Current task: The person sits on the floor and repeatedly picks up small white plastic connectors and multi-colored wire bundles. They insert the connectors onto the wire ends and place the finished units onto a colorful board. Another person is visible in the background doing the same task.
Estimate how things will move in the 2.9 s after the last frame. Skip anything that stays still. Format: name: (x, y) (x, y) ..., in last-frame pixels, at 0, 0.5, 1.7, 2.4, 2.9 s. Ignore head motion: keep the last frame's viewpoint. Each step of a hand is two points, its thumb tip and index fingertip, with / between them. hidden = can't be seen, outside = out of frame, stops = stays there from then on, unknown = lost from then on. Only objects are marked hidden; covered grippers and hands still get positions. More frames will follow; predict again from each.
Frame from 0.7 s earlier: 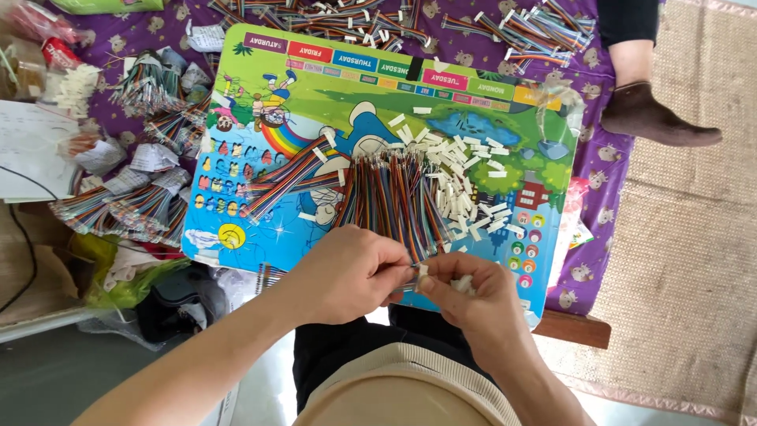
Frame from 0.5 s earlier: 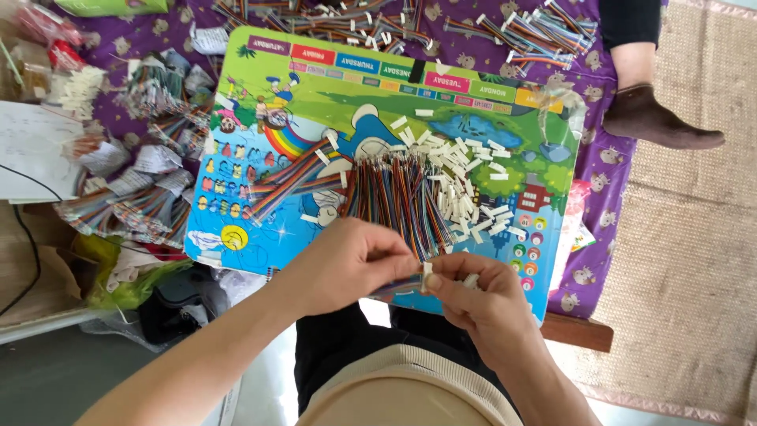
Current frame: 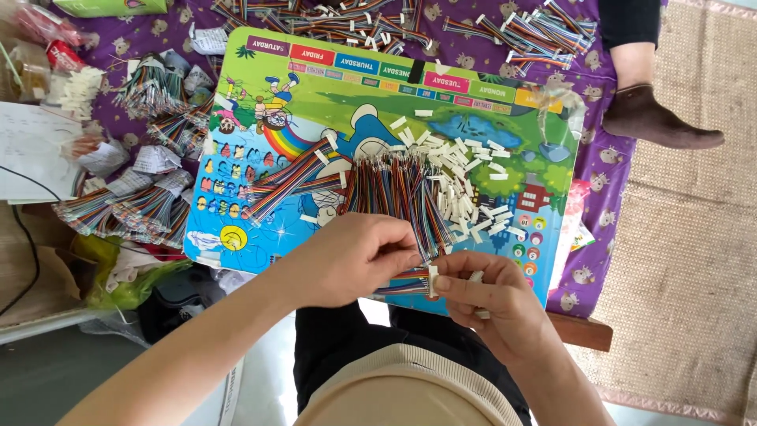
multi-colored wire bundle: (400, 284) (411, 278) (405, 265) (398, 268) (273, 133)
small white plastic connector: (433, 280) (429, 277) (426, 269) (419, 269) (310, 104)
handful of white connectors: (477, 280) (473, 276) (466, 278) (461, 276) hidden
left hand: (420, 256)/(404, 270) (415, 257)/(399, 261) (415, 270)/(407, 279) (409, 277)/(389, 290) (393, 240)/(382, 247)
right hand: (438, 284)/(436, 274) (431, 281)/(431, 272) (426, 277)/(427, 270) (421, 275)/(422, 267) (420, 259)/(436, 269)

